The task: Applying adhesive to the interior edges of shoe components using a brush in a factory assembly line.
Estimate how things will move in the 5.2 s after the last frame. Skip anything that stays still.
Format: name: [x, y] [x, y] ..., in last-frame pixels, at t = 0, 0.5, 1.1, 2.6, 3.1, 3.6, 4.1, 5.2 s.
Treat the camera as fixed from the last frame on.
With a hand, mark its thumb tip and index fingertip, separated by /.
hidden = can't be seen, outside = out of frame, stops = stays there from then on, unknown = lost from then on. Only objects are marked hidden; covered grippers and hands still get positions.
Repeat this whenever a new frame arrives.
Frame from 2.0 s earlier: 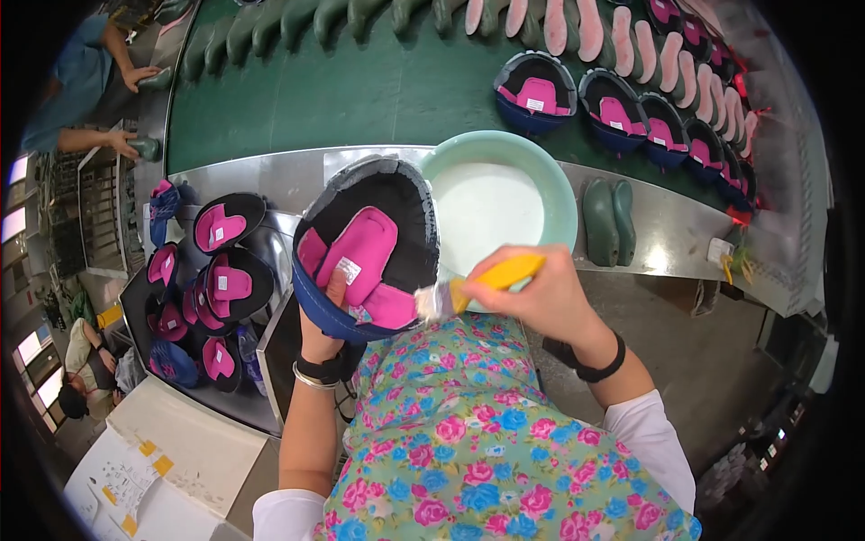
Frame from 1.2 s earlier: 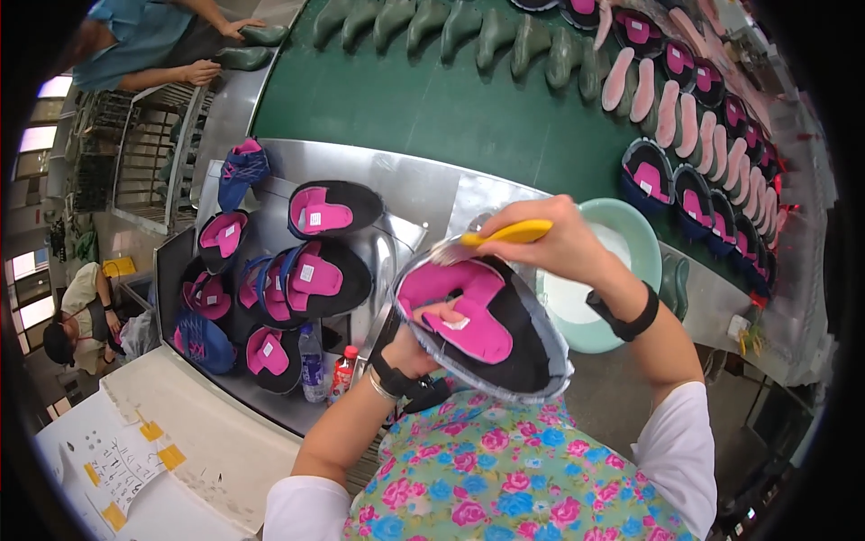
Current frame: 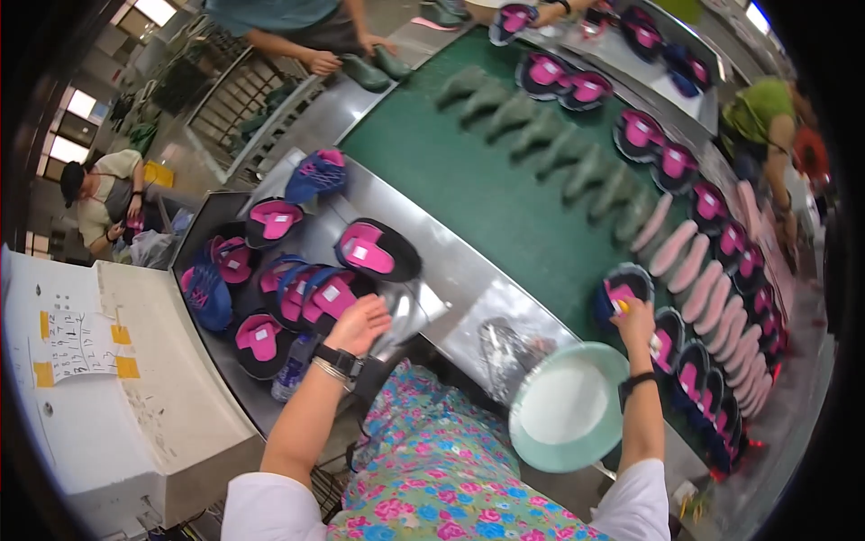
yellow-handled glue brush: [623, 307] [421, 233] [396, 305] [366, 369] [354, 375] [391, 341] [381, 377] [507, 387]
navy shoe upper with pink lining: [624, 298] [652, 315] stops
navy shoe upper with pink lining: [377, 250] [403, 236] [381, 277] [360, 321] [357, 324] [375, 346] [374, 379] [423, 414]
left hand: [378, 297]/[379, 297] [409, 269]/[412, 273] [392, 296]/[394, 241] [378, 338]/[375, 283] [369, 349]/[388, 285] [382, 355]/[395, 303] [398, 388]/[412, 336] [399, 427]/[413, 408]
right hand: [613, 315]/[622, 299] [398, 234]/[409, 241] [364, 311]/[373, 300] [334, 366]/[356, 339] [326, 373]/[344, 358] [369, 339]/[361, 312] [362, 356]/[356, 339] [487, 378]/[490, 366]

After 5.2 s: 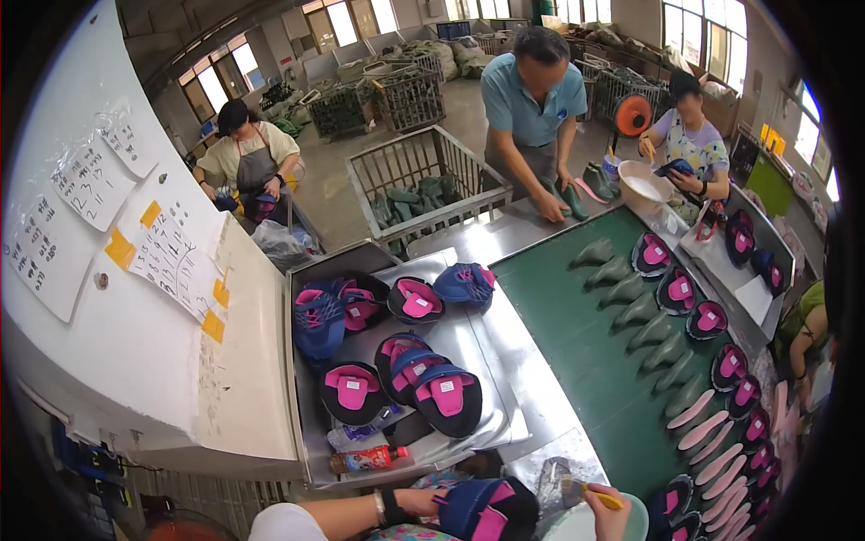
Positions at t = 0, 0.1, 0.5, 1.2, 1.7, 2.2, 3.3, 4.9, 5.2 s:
yellow-handled glue brush: [595, 495] [600, 497] [598, 494] outside outside outside outside [653, 518] [680, 500]
navy shoe upper with pink lining: [487, 511] [499, 514] [499, 503] outside [498, 537] outside [539, 513] [654, 502] [667, 494]
left hand: [454, 515]/[472, 505] [463, 518]/[480, 513] [461, 517]/[477, 518] outside/[512, 540] [489, 537]/[492, 523] outside/[546, 531] [547, 505]/[553, 509] [440, 416]/[437, 400] [415, 402]/[400, 407]
right hand: [588, 484]/[587, 480] [590, 483]/[589, 478] [592, 463]/[596, 457] outside outside outside outside [642, 521]/[650, 513] [670, 504]/[673, 498]

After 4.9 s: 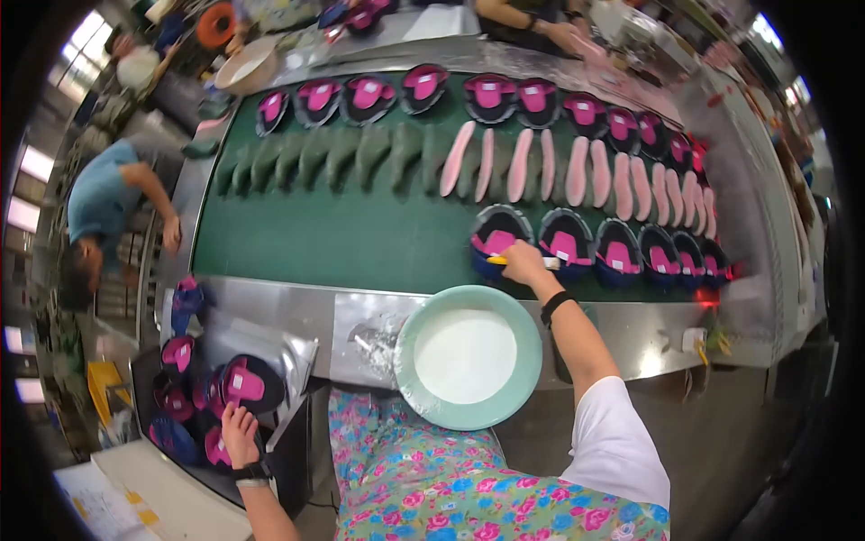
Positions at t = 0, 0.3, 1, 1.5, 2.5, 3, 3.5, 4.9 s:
yellow-handled glue brush: [511, 260] [502, 228] [227, 309] [279, 394] [462, 376] [488, 372] [456, 372] [432, 267]
navy shoe upper with pink lining: [501, 243] [480, 236] [511, 255] stops
navy shoe upper with pink lining: [250, 384] [250, 384] [224, 322] [268, 383] [409, 408] [403, 388] [359, 370] [413, 237]
left hand: [239, 409]/[234, 399] [248, 408]/[257, 416] [245, 356]/[237, 342] [271, 405]/[246, 338] [386, 429]/[380, 389] [381, 414]/[373, 367] [323, 391]/[328, 366] [325, 329]/[302, 301]
right hand: [502, 273]/[501, 259] [496, 242]/[494, 234] [203, 314]/[219, 323] [262, 429]/[285, 411] [475, 377]/[473, 362] [478, 371]/[487, 371] [448, 372]/[459, 371] [425, 289]/[427, 266]

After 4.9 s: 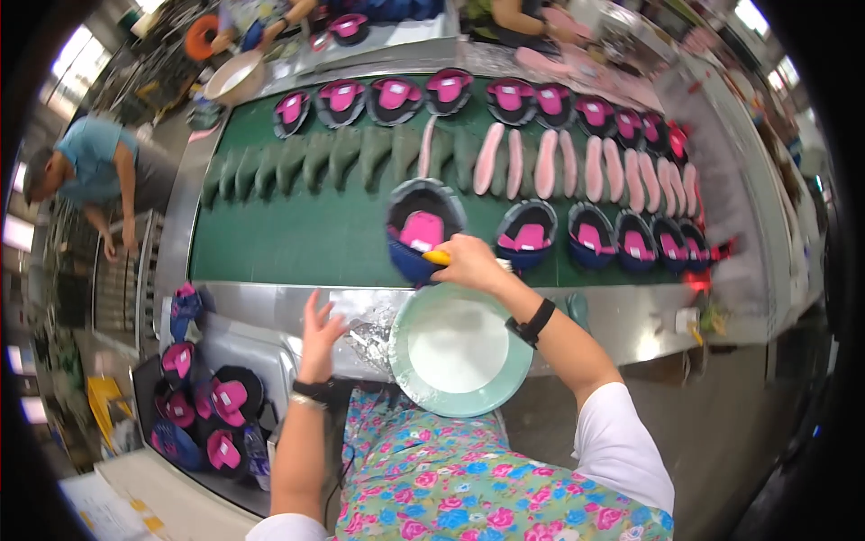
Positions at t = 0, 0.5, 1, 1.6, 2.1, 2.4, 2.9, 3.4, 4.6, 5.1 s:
yellow-handled glue brush: [443, 257] [489, 228] [282, 323] [241, 319] [297, 381] [465, 326] [496, 336] [483, 338] [343, 363] [423, 312]
navy shoe upper with pink lining: [423, 230] [501, 221] [510, 227] stops
navy shoe upper with pink lining: [235, 395] [259, 391] [258, 369] [244, 309] [271, 340] [356, 414] [387, 420] [423, 394] [387, 405] [380, 330]
left hand: [338, 320]/[315, 293] [252, 416]/[258, 420] [255, 390]/[270, 388] [254, 338]/[267, 334] [280, 372]/[245, 316] [332, 414]/[323, 385] [358, 433]/[354, 412] [401, 405]/[400, 382] [361, 399]/[370, 381] [359, 348]/[365, 329]
right hand: [438, 278]/[438, 256] [478, 231]/[479, 229] [275, 329]/[289, 324] [224, 342]/[245, 318] [295, 409]/[286, 378] [437, 333]/[435, 334] [493, 341]/[495, 333] [482, 348]/[483, 336] [348, 381]/[338, 369] [405, 335]/[411, 317]

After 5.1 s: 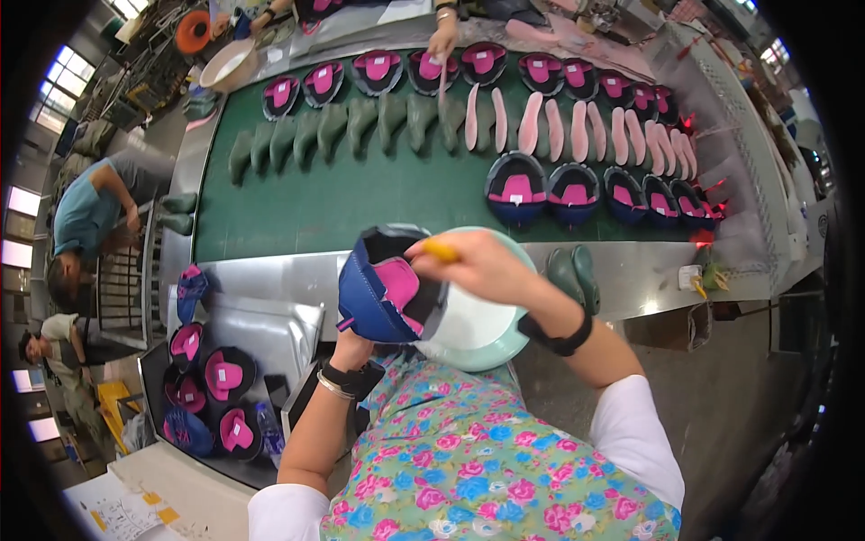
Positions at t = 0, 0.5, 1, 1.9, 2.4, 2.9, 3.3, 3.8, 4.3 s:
yellow-handled glue brush: [439, 250] [469, 183] [429, 183] [345, 359] [503, 287] [489, 305] [500, 294] [461, 300] [318, 340]
navy shoe upper with pink lining: [392, 285] [462, 170] [476, 181] [491, 184] stops
navy shoe upper with pink lining: [230, 373] [230, 373] [255, 369] [320, 321] [417, 413] [435, 358] [414, 334] [376, 313] [371, 356]
left hand: [373, 303]/[377, 285] [257, 332]/[256, 327] [253, 389]/[256, 387] [318, 350]/[277, 297] [406, 437]/[409, 400] [420, 366]/[410, 336] [400, 344]/[384, 314] [354, 330]/[347, 304] [346, 347]/[359, 332]
right hand: [424, 274]/[427, 258] [470, 204]/[466, 191] [410, 190]/[427, 193] [339, 380]/[337, 355] [494, 290]/[498, 284] [494, 309]/[491, 293] [491, 294]/[500, 293] [457, 305]/[464, 298] [329, 340]/[316, 330]

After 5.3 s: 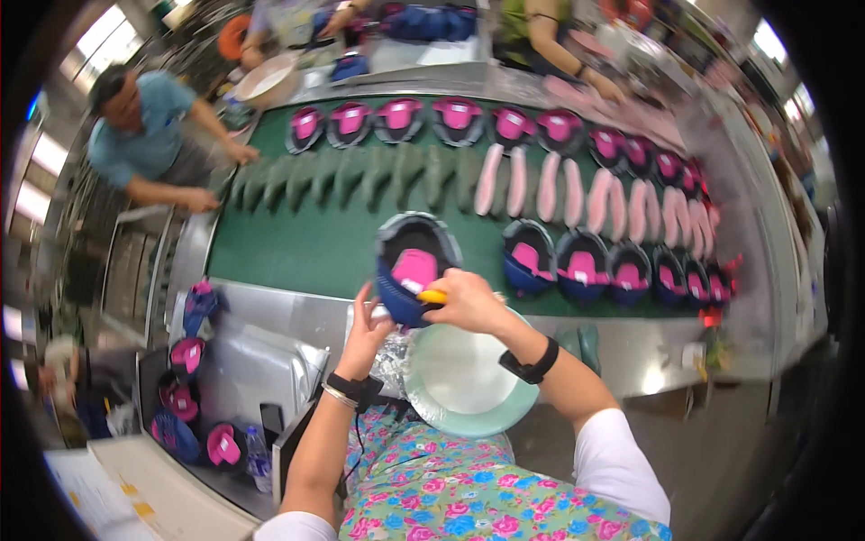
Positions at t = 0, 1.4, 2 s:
yellow-handled glue brush: [434, 296] [276, 326] [259, 356]
navy shoe upper with pink lining: [224, 446] [234, 357] [244, 336]
navy shoe upper with pink laces: [176, 436] [195, 427] [187, 398]
left hand: [391, 323]/[368, 292] [206, 447]/[219, 464] [190, 420]/[185, 434]
right hand: [430, 317]/[431, 295] [272, 344]/[277, 328] [257, 369]/[263, 352]

